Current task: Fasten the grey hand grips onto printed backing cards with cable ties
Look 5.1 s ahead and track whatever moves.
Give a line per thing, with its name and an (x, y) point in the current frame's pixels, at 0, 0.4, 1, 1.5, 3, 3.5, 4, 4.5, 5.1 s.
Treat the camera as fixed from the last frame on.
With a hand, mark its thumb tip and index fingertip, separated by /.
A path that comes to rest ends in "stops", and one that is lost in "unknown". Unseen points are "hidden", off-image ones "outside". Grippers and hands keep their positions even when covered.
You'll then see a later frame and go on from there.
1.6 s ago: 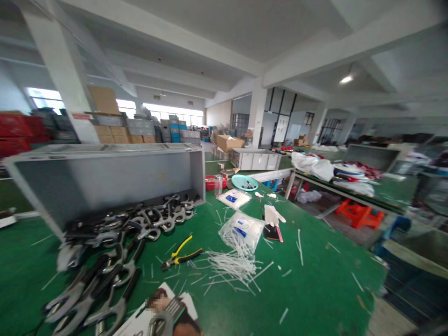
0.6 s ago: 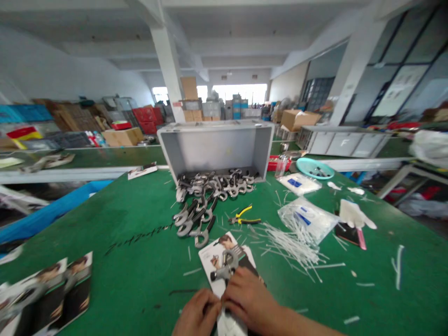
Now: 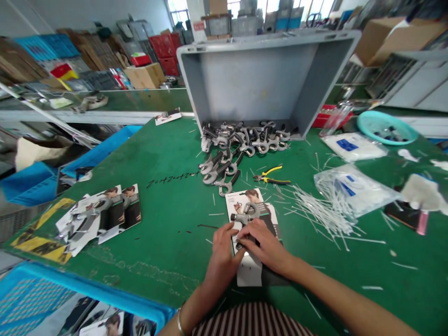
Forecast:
grey hand grip on backing card: (246, 217) (250, 219) (242, 227) (231, 216) (218, 195) (220, 197) (232, 197) (118, 220) (134, 215)
yellow and black cutting pliers: (268, 177) (268, 177) (265, 170) (253, 226) (240, 232) (241, 234) (260, 227) (277, 221) (292, 228)
left hand: (240, 247)/(239, 233) (233, 240)/(234, 232) (228, 231)/(231, 226) (226, 226)/(223, 221) (213, 215)/(207, 203) (215, 217)/(211, 206) (212, 215)/(209, 209) (117, 220)/(98, 211) (279, 279)/(288, 275)
right hand: (241, 240)/(240, 241) (249, 244)/(247, 248) (270, 175)/(271, 171) (267, 232)/(253, 212) (240, 240)/(240, 221) (240, 241)/(240, 227) unknown

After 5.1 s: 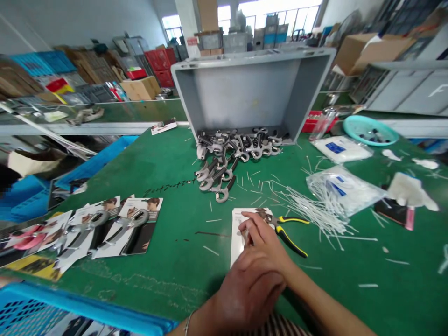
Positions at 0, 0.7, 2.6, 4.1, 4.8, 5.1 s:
printed backing card: (241, 238) (241, 238) (241, 238) (241, 238) (251, 252) (248, 248)
left hand: (274, 279)/(282, 275) (272, 275)/(279, 270) (279, 270)/(277, 266) (245, 232)/(249, 233) (242, 240)/(241, 236) (235, 241)/(230, 242)
right hand: (249, 222)/(242, 215) (253, 219)/(246, 212) (253, 223)/(248, 213) (264, 220)/(256, 222) (256, 230)/(259, 234) (254, 228)/(253, 231)

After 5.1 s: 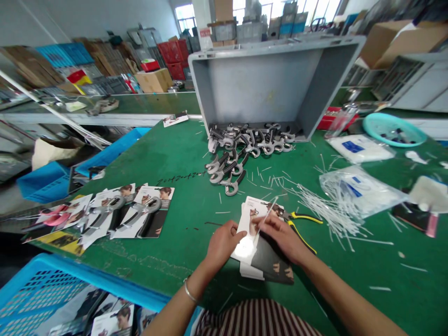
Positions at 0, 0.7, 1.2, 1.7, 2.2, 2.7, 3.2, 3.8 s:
printed backing card: (262, 239) (245, 233) (244, 236) (249, 240) (249, 241) (243, 235) (246, 237) (250, 227)
white cable tie: (269, 211) (260, 215) (256, 223) (254, 226) (250, 229) hidden hidden hidden
left hand: (244, 233)/(239, 234) (231, 227)/(229, 218) (239, 236)/(239, 229) (234, 250)/(242, 249) (243, 246)/(246, 247) (239, 238)/(238, 236) (240, 240)/(235, 223) (239, 234)/(236, 218)
right hand: (266, 222)/(265, 225) (255, 218)/(254, 219) (250, 226)/(248, 228) (258, 225)/(254, 225) (255, 228)/(252, 229) (254, 233)/(244, 232) (252, 231)/(252, 235) (287, 185)/(289, 187)

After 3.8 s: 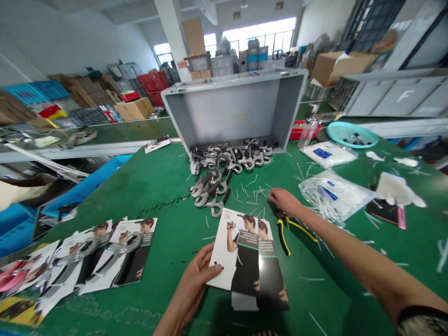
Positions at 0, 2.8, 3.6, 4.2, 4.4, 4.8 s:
printed backing card: (237, 252) (232, 291) (248, 286) (258, 304) (258, 304) (258, 308)
left hand: (224, 263)/(222, 244) (228, 280)/(234, 278) (233, 271)/(244, 269) (233, 282)/(245, 285) (232, 284)/(245, 285) (232, 291)/(243, 291)
right hand: (270, 198)/(272, 200) (231, 262)/(232, 260) (245, 250)/(240, 252) (242, 278)/(239, 272) (242, 273)/(239, 273) (245, 281)/(239, 272)

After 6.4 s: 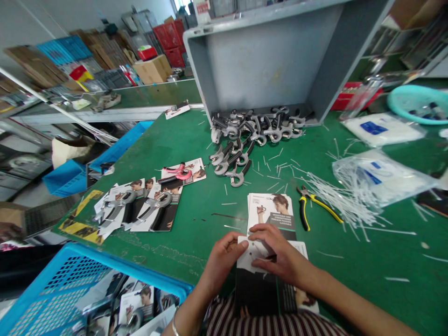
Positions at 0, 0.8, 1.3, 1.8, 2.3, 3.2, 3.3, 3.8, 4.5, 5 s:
printed backing card: (267, 279) (262, 221) (261, 214) (268, 225) (273, 228) (271, 231) (271, 229) (271, 227) (271, 227) (272, 220)
grey hand grip: (239, 175) (239, 175) (239, 175) (295, 150) (274, 203) (269, 220) (270, 220) (269, 220) (268, 221) (268, 214)
left hand: (249, 242)/(248, 242) (251, 241)/(247, 243) (248, 255)/(244, 257) (231, 222)/(234, 210) (260, 198)/(263, 191) (265, 207)/(271, 203) (272, 210)/(275, 207) (273, 211)/(274, 211) (275, 214)/(276, 217) (281, 233)/(282, 237)
right hand: (255, 262)/(250, 241) (285, 188)/(279, 189) unknown

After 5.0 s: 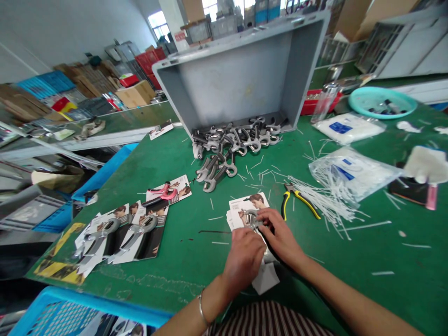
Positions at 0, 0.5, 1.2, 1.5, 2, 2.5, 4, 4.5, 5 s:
printed backing card: (255, 231) (254, 236) (253, 234) (252, 233) (252, 233) (252, 233) (251, 222) (251, 224) (251, 227)
left hand: (263, 244)/(265, 248) (251, 258)/(240, 242) (234, 254)/(240, 253) (244, 251)/(246, 248) (243, 251)/(245, 250) (244, 252)/(245, 251) (244, 250)/(247, 244) unknown
right hand: (261, 225)/(257, 222) (264, 246)/(261, 246) (256, 251)/(256, 254) (249, 249)/(249, 250) (254, 250)/(258, 253) (253, 249)/(258, 254) (255, 248)/(251, 247) unknown

